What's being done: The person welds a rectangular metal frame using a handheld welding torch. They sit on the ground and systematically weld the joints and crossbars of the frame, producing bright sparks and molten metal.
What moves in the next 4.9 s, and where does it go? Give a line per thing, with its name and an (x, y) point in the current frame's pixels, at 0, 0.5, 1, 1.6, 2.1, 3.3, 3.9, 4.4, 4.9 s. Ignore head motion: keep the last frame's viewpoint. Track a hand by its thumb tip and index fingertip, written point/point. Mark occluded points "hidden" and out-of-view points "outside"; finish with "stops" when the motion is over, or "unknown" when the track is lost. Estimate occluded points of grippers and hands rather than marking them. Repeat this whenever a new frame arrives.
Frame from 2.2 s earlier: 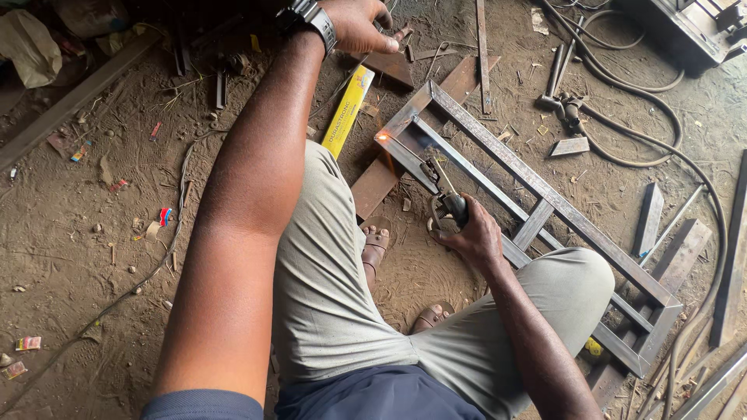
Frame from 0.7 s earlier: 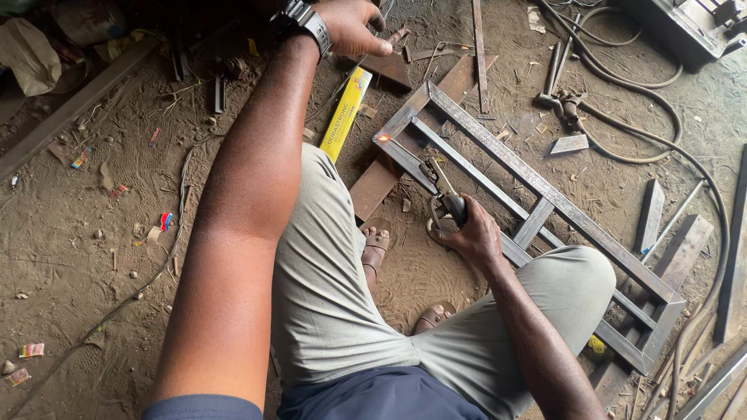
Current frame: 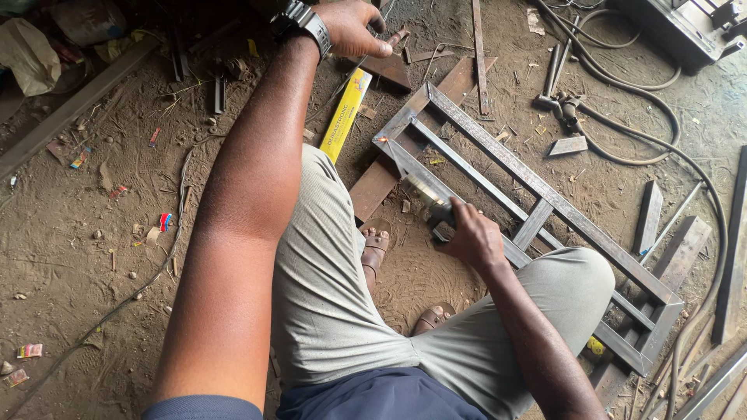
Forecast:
welding electrode holder with rod: (435, 205) (499, 193) (457, 194) (456, 196) (456, 197) (453, 196) (453, 195) (467, 185) (621, 184)
left hand: (387, 51)/(373, 21) (386, 53)/(373, 24) (389, 55)/(375, 30) (393, 54)/(377, 23) (390, 55)/(373, 27) (383, 57)/(370, 32) (381, 58)/(369, 31) (388, 61)/(378, 34) (471, 76)/(454, 64)
right hand: (433, 241)/(453, 198) (483, 207)/(490, 203) (444, 229)/(467, 198) (442, 233)/(467, 198) (442, 233)/(463, 198) (441, 233)/(463, 198) (440, 233)/(462, 197) (446, 213)/(472, 190) (569, 204)/(601, 200)

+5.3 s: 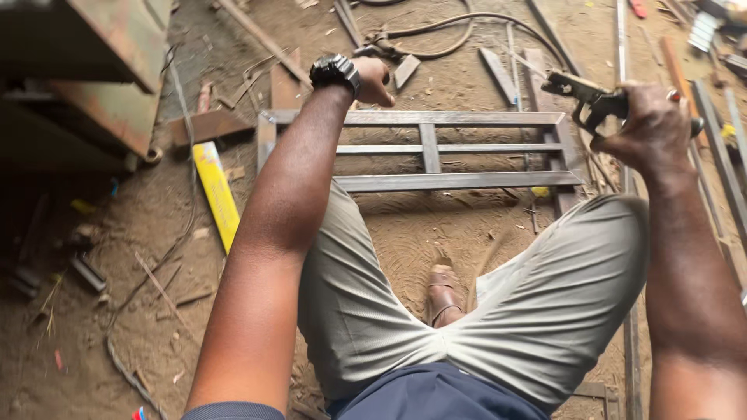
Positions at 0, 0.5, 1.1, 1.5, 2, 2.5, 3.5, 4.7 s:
welding electrode holder with rod: (595, 99) (536, 141) (507, 144) (494, 143) stops
left hand: (391, 103)/(379, 85) (397, 86)/(387, 64) (331, 95)/(314, 77) (309, 98)/(292, 80) (314, 99)/(296, 81) (318, 101)/(299, 83) (321, 105)/(300, 84) (328, 103)/(304, 83)
right hand: (586, 136)/(620, 101) (529, 179)/(552, 146) (495, 174)/(524, 141) (486, 173)/(511, 139) stops

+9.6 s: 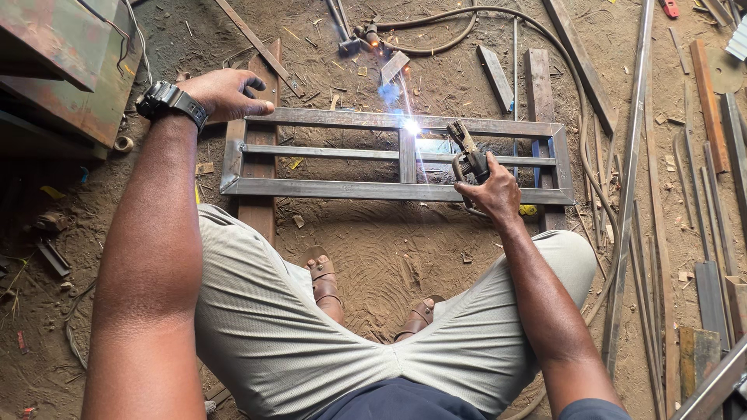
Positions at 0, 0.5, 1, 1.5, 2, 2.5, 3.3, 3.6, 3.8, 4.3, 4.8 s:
welding electrode holder with rod: (469, 154) (471, 155) (474, 152) (478, 174) (471, 187) (463, 188) stops
right hand: (454, 187)/(491, 150) (454, 187)/(491, 151) (456, 182)/(496, 146) (466, 209)/(501, 170) (459, 223)/(494, 184) (453, 225)/(486, 184) stops

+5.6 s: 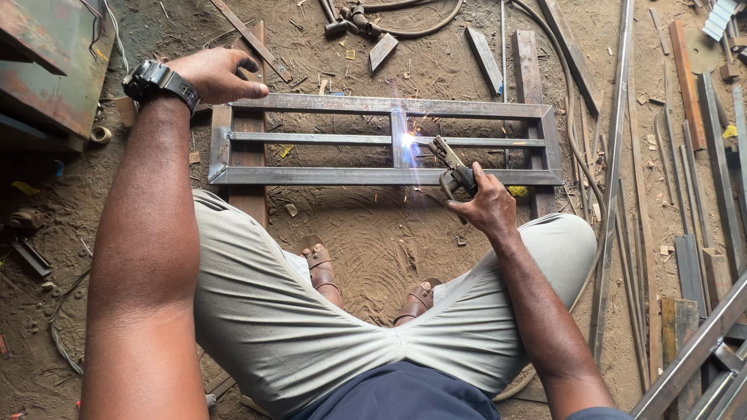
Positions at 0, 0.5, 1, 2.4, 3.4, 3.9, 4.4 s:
welding electrode holder with rod: (456, 168) (456, 169) (459, 166) (448, 165) (440, 167) stops
right hand: (447, 206)/(479, 165) (448, 207)/(479, 165) (450, 204)/(482, 164) (440, 202)/(469, 158) (436, 204)/(461, 160) stops

